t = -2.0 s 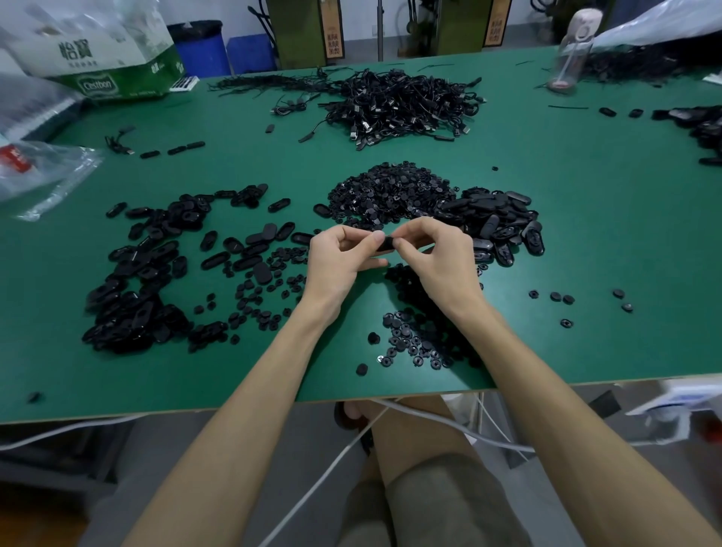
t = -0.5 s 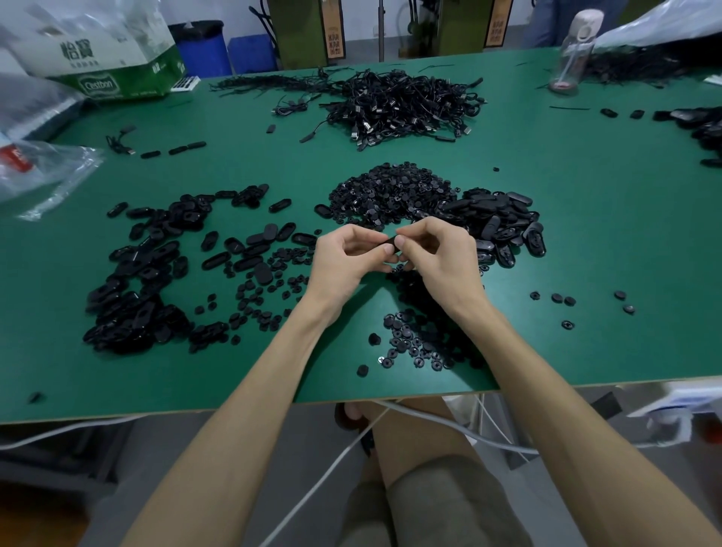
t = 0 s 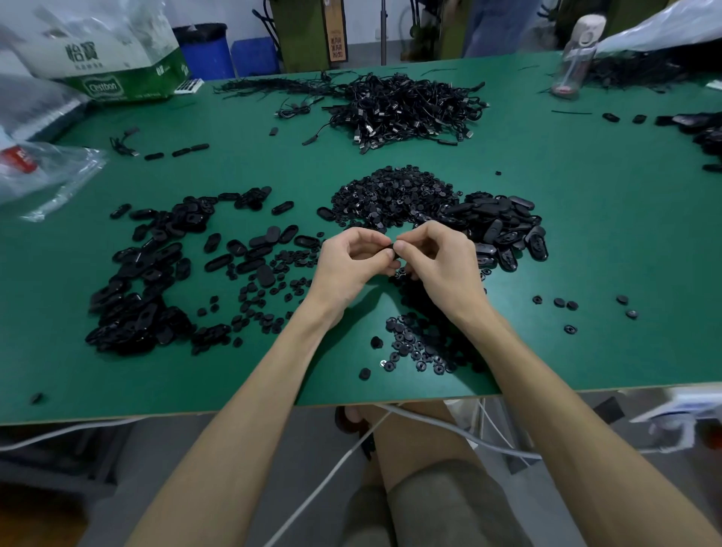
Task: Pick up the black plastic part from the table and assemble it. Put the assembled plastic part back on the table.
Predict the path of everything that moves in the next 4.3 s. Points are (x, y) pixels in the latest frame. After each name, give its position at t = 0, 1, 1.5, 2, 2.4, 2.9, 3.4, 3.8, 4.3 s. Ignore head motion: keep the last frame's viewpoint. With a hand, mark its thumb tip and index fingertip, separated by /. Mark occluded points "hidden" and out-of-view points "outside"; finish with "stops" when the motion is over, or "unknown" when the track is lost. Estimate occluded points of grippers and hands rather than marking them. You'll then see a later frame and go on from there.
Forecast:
left hand: (390, 255)/(385, 248) (391, 250)/(382, 241) (251, 234)/(265, 205) (187, 239)/(201, 229) (192, 234)/(196, 232) (347, 227)/(356, 232) (373, 242)/(388, 239) (369, 253)/(376, 237) (373, 249)/(377, 234)
right hand: (400, 244)/(400, 246) (406, 251)/(388, 248) (446, 230)/(481, 190) (391, 249)/(391, 230) (383, 265)/(396, 260) (388, 254)/(401, 256) (401, 250)/(401, 237) (396, 251)/(394, 243) (402, 247)/(394, 241)

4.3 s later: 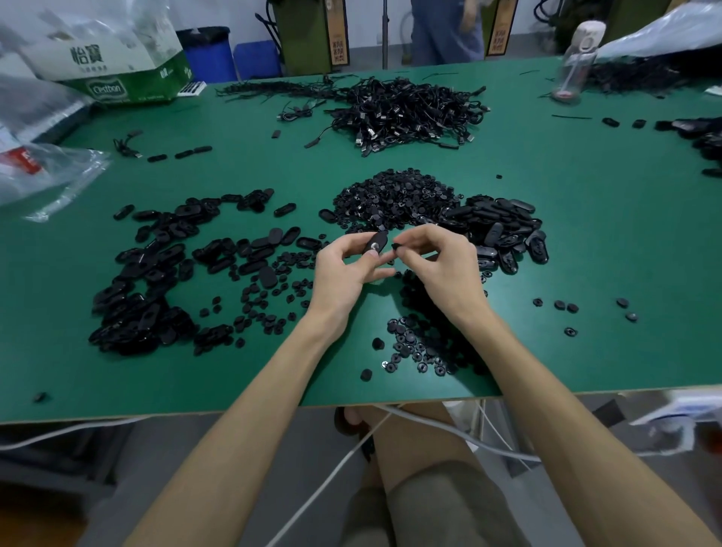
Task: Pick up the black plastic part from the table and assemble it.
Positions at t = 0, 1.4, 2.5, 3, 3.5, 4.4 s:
right hand: (403, 249)/(395, 244) (399, 251)/(395, 246) (394, 252)/(394, 247) (393, 254)/(389, 249) (396, 248)/(393, 246) (448, 224)/(485, 187)

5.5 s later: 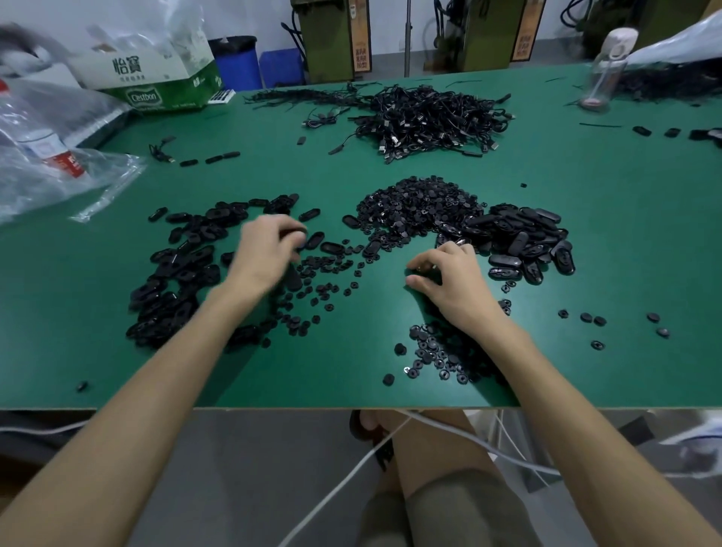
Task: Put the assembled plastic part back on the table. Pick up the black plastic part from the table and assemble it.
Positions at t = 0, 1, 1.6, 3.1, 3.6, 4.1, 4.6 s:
left hand: (299, 236)/(302, 227) (396, 270)/(405, 254) (399, 260)/(393, 256) (405, 267)/(397, 264) (400, 264)/(397, 255) (404, 269)/(402, 261) (399, 274)/(403, 263)
right hand: (406, 274)/(410, 264) (432, 251)/(419, 257) (431, 252)/(424, 249) (421, 264)/(420, 264) (417, 258)/(410, 246) (419, 258)/(416, 254) (416, 265)/(411, 262)

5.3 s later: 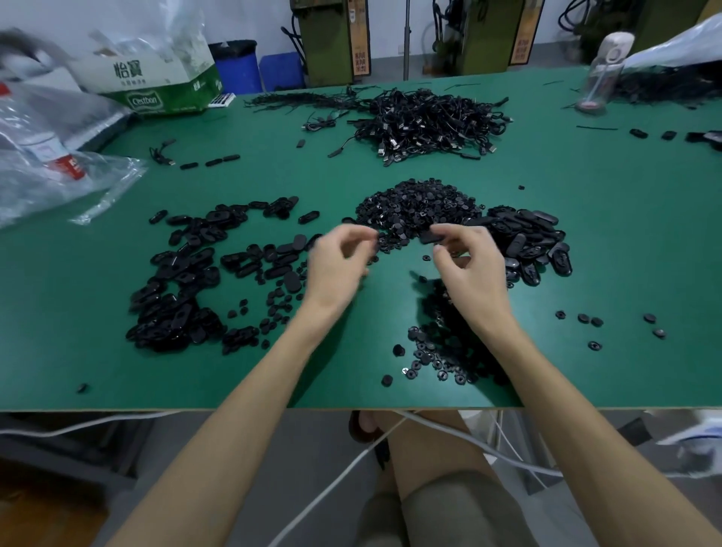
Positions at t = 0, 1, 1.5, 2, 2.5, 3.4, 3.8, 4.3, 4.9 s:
black oval plastic shell: hidden hidden (412, 246) (411, 247) (396, 241) (413, 253) (416, 249) (419, 252) (421, 255)
left hand: (367, 243)/(374, 234) (304, 244)/(307, 238) (408, 253)/(414, 242) (406, 260)/(410, 245) (402, 252)/(403, 227) (408, 257)/(414, 247) (408, 254)/(410, 245) (417, 257)/(419, 251) (418, 262)/(422, 258)
right hand: (440, 245)/(432, 226) (403, 279)/(419, 279) (435, 250)/(437, 254) (430, 255)/(426, 247) (430, 244)/(424, 255) (428, 254)/(426, 253) (431, 253)/(429, 251) stops

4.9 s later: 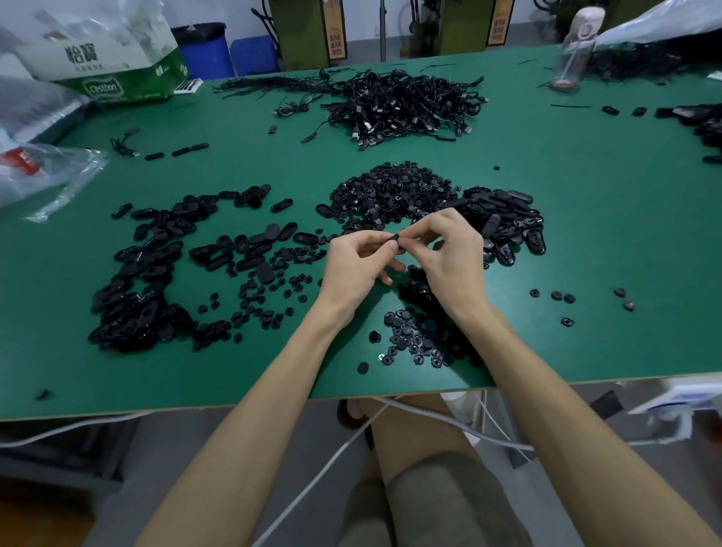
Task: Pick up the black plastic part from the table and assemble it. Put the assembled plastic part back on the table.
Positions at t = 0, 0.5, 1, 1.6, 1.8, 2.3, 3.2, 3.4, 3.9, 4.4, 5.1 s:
black oval plastic shell: (394, 239) (389, 231) (393, 232) (388, 235) (394, 233) (450, 209) hidden hidden hidden hidden hidden
black oval plastic shell: hidden hidden hidden hidden hidden hidden hidden hidden hidden (220, 227) (383, 244)
left hand: (392, 247)/(396, 243) (384, 238)/(388, 240) (388, 241)/(392, 243) (383, 245)/(387, 243) (388, 241)/(390, 239) (353, 232)/(363, 221) (160, 255)/(158, 260) (152, 261)/(160, 258) (199, 250)/(175, 236) (220, 228)/(210, 215) (384, 244)/(381, 238)
right hand: (405, 240)/(406, 239) (411, 234)/(394, 221) (406, 233)/(404, 229) (402, 239)/(398, 233) (406, 235)/(393, 227) (463, 212)/(458, 193) (358, 274)/(351, 235) (351, 283)/(339, 254) (395, 247)/(400, 252) (443, 200)/(424, 214) (411, 253)/(418, 255)

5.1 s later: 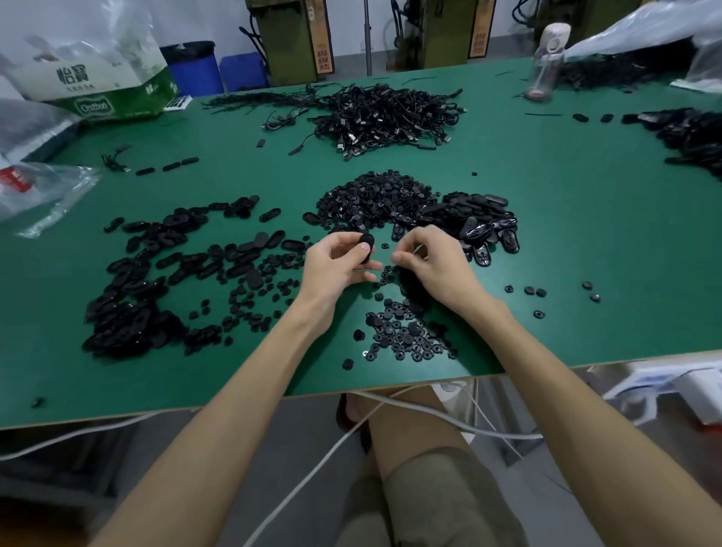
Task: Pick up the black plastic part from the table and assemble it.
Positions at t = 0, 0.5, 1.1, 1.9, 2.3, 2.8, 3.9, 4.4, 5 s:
black oval plastic shell: (365, 247) (382, 255) (384, 254) (385, 253) (383, 252) (382, 252) (391, 255) (385, 256) (384, 256)
left hand: (366, 247)/(364, 242) (380, 261)/(385, 244) (379, 255)/(381, 248) (384, 265)/(376, 249) (381, 261)/(374, 247) (383, 261)/(376, 248) (384, 264)/(381, 257) stops
right hand: (393, 255)/(399, 257) (409, 236)/(407, 235) (402, 245)/(402, 239) (402, 252)/(398, 246) (401, 253)/(399, 247) (399, 253)/(396, 249) (391, 261)/(401, 253) (393, 259)/(395, 255) (393, 260)/(394, 253)

